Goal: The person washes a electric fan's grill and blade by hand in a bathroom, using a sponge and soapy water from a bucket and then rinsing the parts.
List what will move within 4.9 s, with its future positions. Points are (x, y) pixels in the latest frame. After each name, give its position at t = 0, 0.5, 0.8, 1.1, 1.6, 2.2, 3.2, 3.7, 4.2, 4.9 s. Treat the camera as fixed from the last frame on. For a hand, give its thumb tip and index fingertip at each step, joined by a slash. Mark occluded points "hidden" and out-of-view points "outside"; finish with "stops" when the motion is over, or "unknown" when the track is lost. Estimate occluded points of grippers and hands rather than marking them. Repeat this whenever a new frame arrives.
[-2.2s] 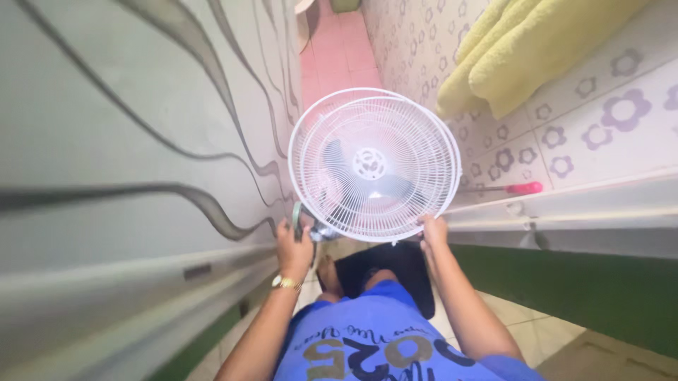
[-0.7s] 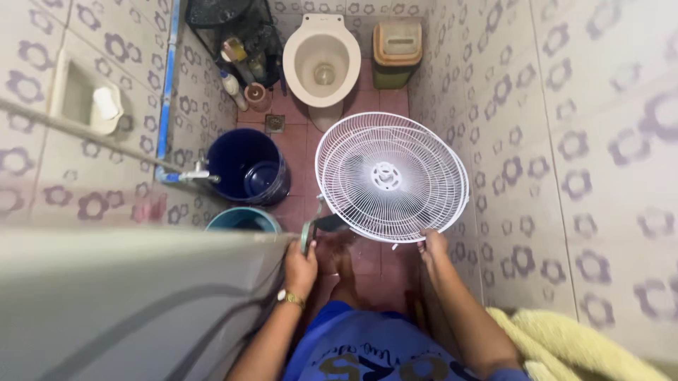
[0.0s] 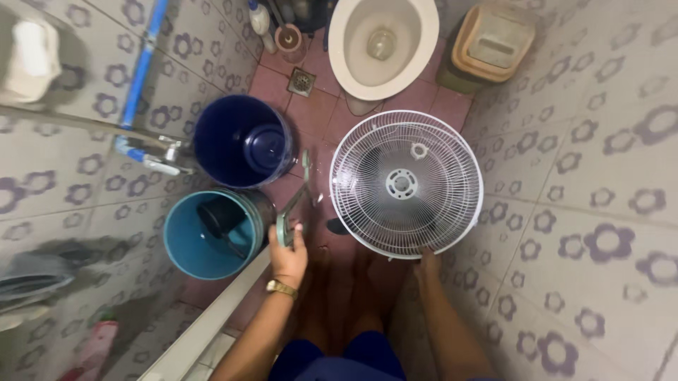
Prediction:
white fan grills stacked with blade: (405, 185) (395, 176) (392, 173) (389, 176) (380, 171) stops
green plastic clothes hanger: (293, 206) (309, 172) (317, 169) (323, 168) (343, 172) (322, 170) (351, 178) (361, 185) (350, 194) (317, 187)
metal faucet handle: (166, 160) (166, 160) (166, 160) (166, 160) (166, 160) (156, 177) (151, 178) stops
left hand: (299, 228)/(289, 224) (313, 184)/(307, 177) (324, 178)/(321, 174) (328, 176)/(324, 168) (344, 180)/(339, 174) (164, 181)/(172, 182) (303, 210)/(299, 204) (310, 249)/(307, 236) (332, 232)/(333, 228) (312, 177)/(321, 182)
right hand: (417, 243)/(423, 233) (397, 212)/(401, 206) (390, 209)/(392, 206) (387, 210)/(389, 208) (346, 211)/(351, 187) (321, 183)/(317, 183) (357, 189)/(352, 179) (373, 194)/(368, 181) (359, 213)/(355, 202) (342, 207)/(326, 189)

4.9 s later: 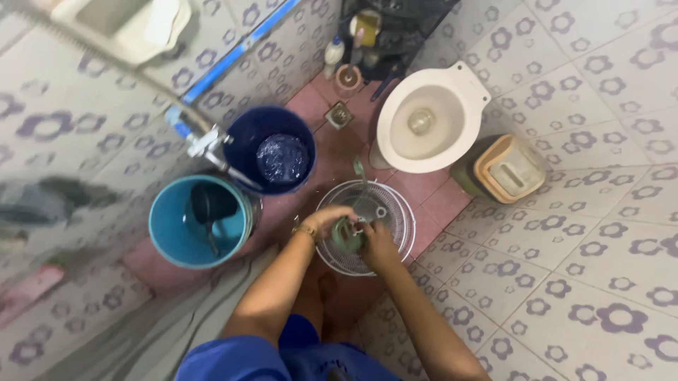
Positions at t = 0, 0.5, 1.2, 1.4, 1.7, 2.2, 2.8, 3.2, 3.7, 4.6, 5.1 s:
green plastic clothes hanger: (353, 222) (332, 188) (321, 197) (325, 205) (330, 181) (338, 130) (347, 132) (339, 130) (349, 143) (362, 229) (354, 238)
yellow sponge: (366, 29) (366, 29) (366, 29) (366, 29) (366, 29) (366, 29) (377, 20) (395, 35) (427, 131) (403, 229) (401, 258)
left hand: (355, 213)/(357, 221) (323, 193)/(323, 198) (314, 215)/(314, 210) (318, 221)/(316, 218) (324, 191)/(325, 186) (338, 163)/(337, 155) (327, 165)/(326, 156) (323, 165)/(325, 154) (335, 168)/(340, 158) (349, 238)/(348, 238) (343, 249)/(344, 247)
right hand: (365, 249)/(358, 228) (402, 178)/(403, 171) (403, 184)/(402, 179) (402, 175)/(400, 169) (396, 129)/(401, 113) (375, 29)/(373, 7) (370, 20)/(369, 13) (402, 11)/(400, 12) (454, 106)/(437, 91) (415, 215)/(408, 219) (416, 240)/(411, 236)

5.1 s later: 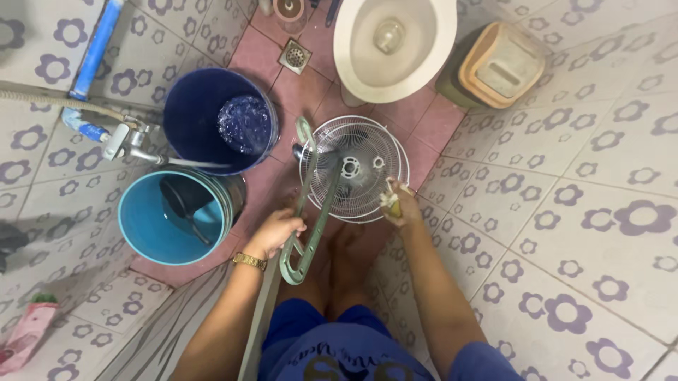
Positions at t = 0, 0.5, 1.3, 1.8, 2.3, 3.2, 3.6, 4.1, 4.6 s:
green plastic clothes hanger: (314, 207) (325, 209) (318, 190) (306, 174) (285, 151) (330, 171) (361, 202) (366, 205) (361, 217)
yellow sponge: (392, 201) (374, 217) (358, 173) (366, 164) (348, 143) (358, 169) (370, 183) (380, 195) (383, 208)
black water dipper: (186, 197) (186, 197) (186, 197) (158, 192) (175, 188) (222, 215) (292, 182) (202, 229) (158, 242)
left hand: (302, 225)/(306, 220) (316, 225)/(320, 227) (256, 200)/(258, 199) (153, 223)/(150, 239) (180, 208)/(180, 217) (226, 272)/(221, 269) (291, 254)/(280, 254) (212, 256)/(215, 260) (188, 238)/(195, 244)
right hand: (394, 182)/(388, 180) (397, 197)/(368, 192) (354, 159)/(331, 157) (336, 137)/(310, 139) (302, 112)/(286, 115) (342, 155)/(335, 146) (357, 167)/(353, 165) (373, 199)/(369, 195) (375, 212)/(369, 208)

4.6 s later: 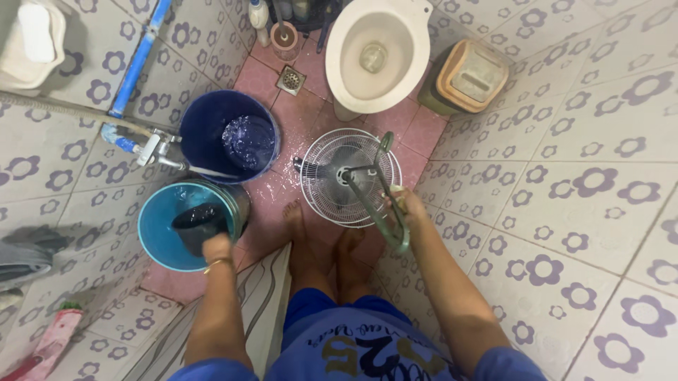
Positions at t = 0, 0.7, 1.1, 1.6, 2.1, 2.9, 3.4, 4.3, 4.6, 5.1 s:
green plastic clothes hanger: (379, 198) (400, 182) (414, 201) (420, 211) (422, 203) (440, 210) (433, 216) (439, 215) (420, 208) (380, 190)
yellow sponge: (396, 197) (386, 191) (401, 180) (410, 183) (395, 178) (462, 176) (454, 182) (464, 177) (472, 178) (438, 179)
black water dipper: (201, 226) (222, 217) stops
left hand: (226, 226)/(231, 231) (375, 194)/(380, 176) (377, 199)/(381, 174) (369, 194)/(381, 171) (363, 192)/(380, 165) (360, 191)/(388, 162) (356, 200)/(387, 168) (337, 192)/(379, 158) (305, 185)/(340, 151) (373, 196)/(350, 180)
right hand: (392, 192)/(387, 189) (389, 194)/(394, 180) (396, 189)/(410, 175) (412, 192)/(415, 181) (399, 187)/(401, 171) (459, 181)/(467, 170) (450, 180)/(458, 172) (464, 175)/(469, 172) (465, 176)/(468, 170) (429, 176)/(438, 170)

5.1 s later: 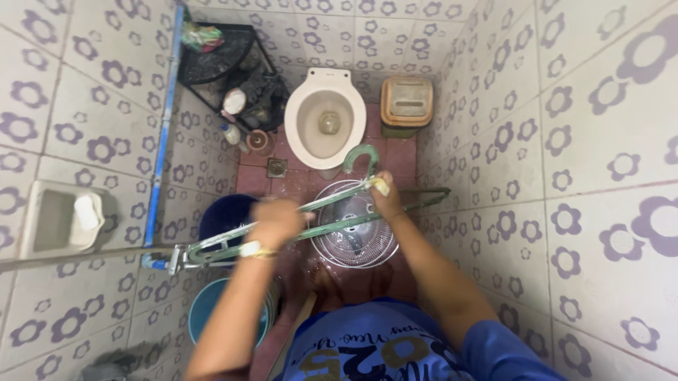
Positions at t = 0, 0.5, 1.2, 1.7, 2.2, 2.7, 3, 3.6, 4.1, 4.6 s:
green plastic clothes hanger: (328, 214) (314, 235) (311, 239) (313, 236) (319, 236) (315, 234) (302, 231) (304, 230) (305, 232) (311, 234)
yellow sponge: (378, 185) (369, 165) (355, 193) (361, 181) (361, 163) (354, 152) (348, 162) (351, 156) (360, 152) (368, 159)
left hand: (310, 217)/(293, 215) (334, 210)/(339, 202) (331, 213)/(335, 202) (335, 209)/(339, 194) (337, 214)/(342, 197) (336, 213)/(344, 197) (334, 204)/(341, 189) (341, 205)/(344, 193) (340, 209)/(344, 198) (340, 211)/(345, 197)
right hand: (370, 187)/(375, 179) (366, 171)/(367, 162) (358, 200)/(355, 183) (367, 183)/(364, 171) (365, 173)/(360, 160) (355, 159)/(351, 152) (358, 174)/(347, 166) (350, 166)/(344, 163) (362, 160)/(361, 152) (373, 165)/(371, 159)

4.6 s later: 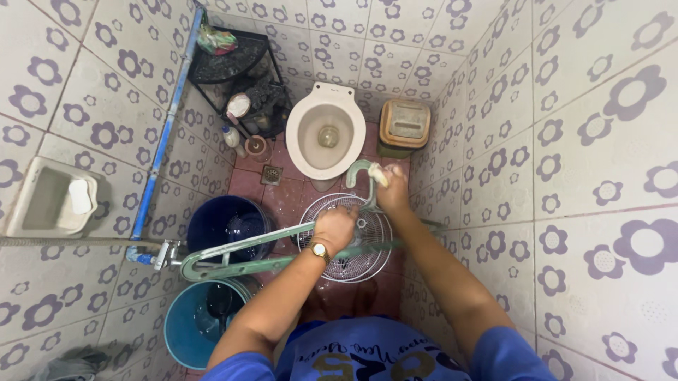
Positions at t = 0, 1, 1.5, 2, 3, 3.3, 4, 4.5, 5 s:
green plastic clothes hanger: (316, 241) (311, 234) (313, 233) (317, 238) (331, 226) (342, 226) (349, 230) (350, 228) (351, 222)
yellow sponge: (378, 175) (385, 167) (395, 167) (381, 168) (407, 187) (380, 193) (381, 190) (400, 186) (422, 179)
left hand: (347, 222)/(353, 208) (348, 214)/(354, 200) (346, 215)/(353, 198) (347, 214)/(354, 197) (346, 206)/(346, 197) (348, 203)/(347, 195) (349, 205)/(349, 198) (351, 203)/(352, 196) (344, 203)/(343, 197)
right hand: (382, 181)/(381, 175) (385, 167)/(379, 152) (391, 171)/(394, 159) (378, 175)/(383, 163) (400, 188)/(402, 178) (376, 203)/(374, 186) (380, 202)/(375, 188) (394, 190)/(393, 184) (414, 178)/(417, 172)

